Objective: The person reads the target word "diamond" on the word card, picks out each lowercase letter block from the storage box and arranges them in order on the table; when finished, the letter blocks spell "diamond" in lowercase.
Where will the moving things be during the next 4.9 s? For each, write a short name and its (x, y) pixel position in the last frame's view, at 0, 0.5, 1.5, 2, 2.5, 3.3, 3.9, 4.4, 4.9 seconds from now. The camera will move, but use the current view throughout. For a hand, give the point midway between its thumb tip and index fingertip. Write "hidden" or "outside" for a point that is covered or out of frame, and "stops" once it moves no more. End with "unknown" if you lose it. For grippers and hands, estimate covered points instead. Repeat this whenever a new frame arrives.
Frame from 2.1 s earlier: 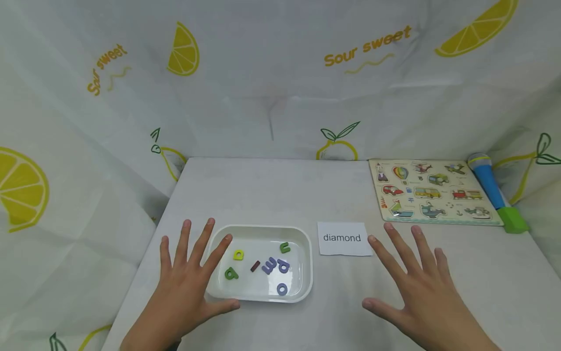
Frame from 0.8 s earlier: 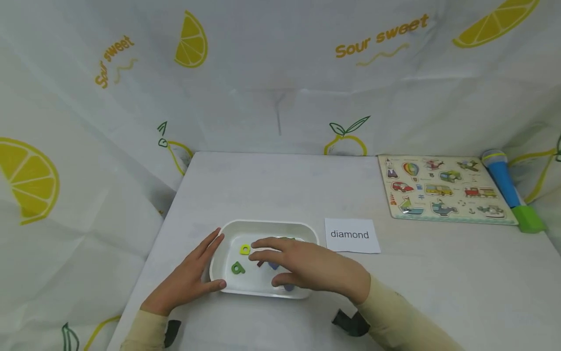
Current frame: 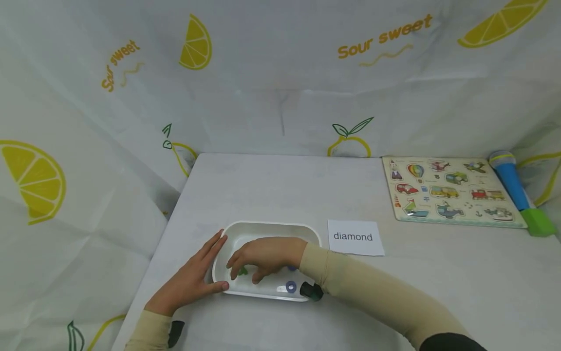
green letter d: (241, 271) (241, 271) (259, 251) (271, 238) (346, 237) (335, 273) (332, 275) stops
right hand: (250, 284) (249, 277) (247, 274) (272, 242) (351, 235) (339, 273) (334, 275) (326, 255) (267, 265)

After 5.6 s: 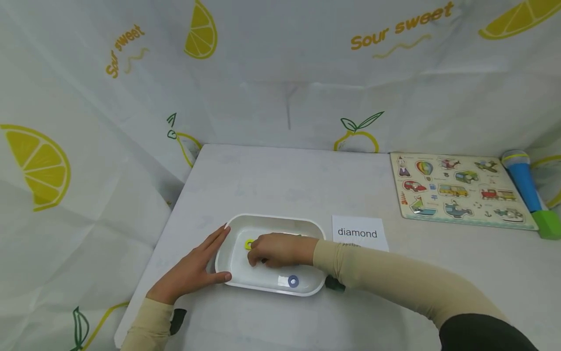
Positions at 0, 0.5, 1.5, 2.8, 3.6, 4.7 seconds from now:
dark red letter i: (267, 249) (266, 244) (351, 268) (343, 269) hidden hidden
right hand: (266, 266) (269, 250) (356, 265) (346, 261) (291, 261) (249, 261)

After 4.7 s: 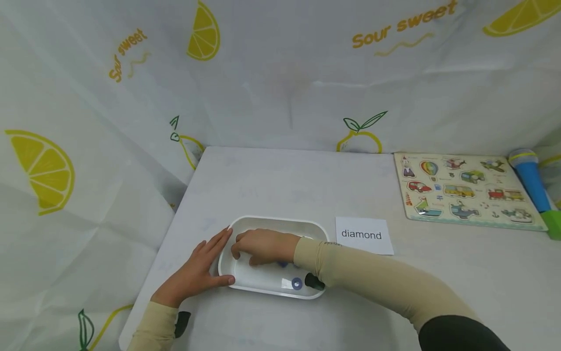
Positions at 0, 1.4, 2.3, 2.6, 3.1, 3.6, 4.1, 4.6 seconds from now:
yellow letter a: hidden (271, 238) (368, 257) (363, 271) (359, 273) stops
right hand: (251, 262) (270, 239) (369, 254) (368, 268) (363, 272) (356, 272) stops

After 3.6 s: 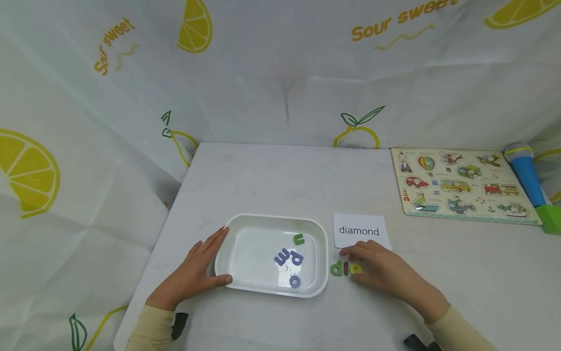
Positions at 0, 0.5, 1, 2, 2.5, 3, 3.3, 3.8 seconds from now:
purple letter m: (282, 256) (282, 256) (282, 256) hidden hidden (287, 255) (332, 245) (377, 254)
right hand: (354, 269) (352, 268) (355, 266) (282, 276) (283, 266) (290, 258) (333, 249) (380, 256)

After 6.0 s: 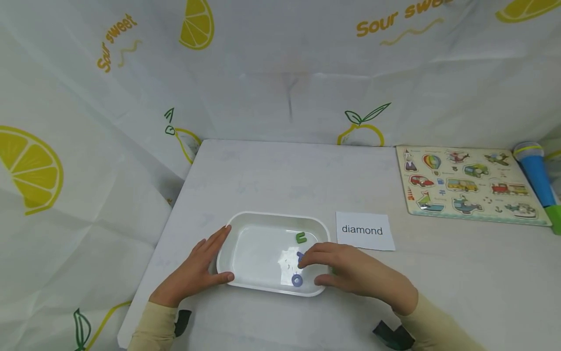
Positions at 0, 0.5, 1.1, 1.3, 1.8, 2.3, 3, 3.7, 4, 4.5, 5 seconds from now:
purple letter o: (296, 280) (296, 280) (322, 268) (331, 264) (354, 254) (398, 269) (394, 272) stops
right hand: (314, 278) (296, 286) (291, 280) (288, 277) (354, 257) (401, 267) (397, 273) (382, 265) (344, 262) (301, 252) (299, 249)

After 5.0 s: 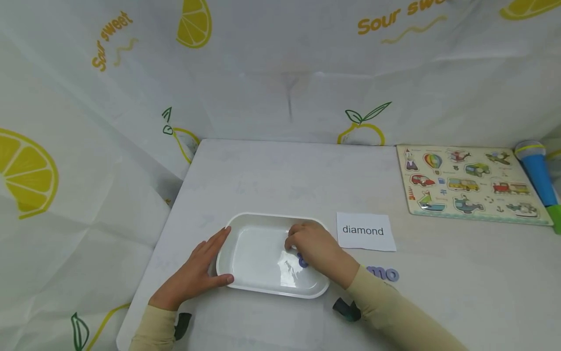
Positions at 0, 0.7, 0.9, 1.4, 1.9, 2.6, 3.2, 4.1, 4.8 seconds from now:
green letter n: hidden hidden hidden (367, 238) (407, 258) (407, 274) stops
right hand: (299, 250) (298, 248) (301, 247) (369, 240) (411, 257) (412, 269) (398, 259) (305, 263) (300, 262)

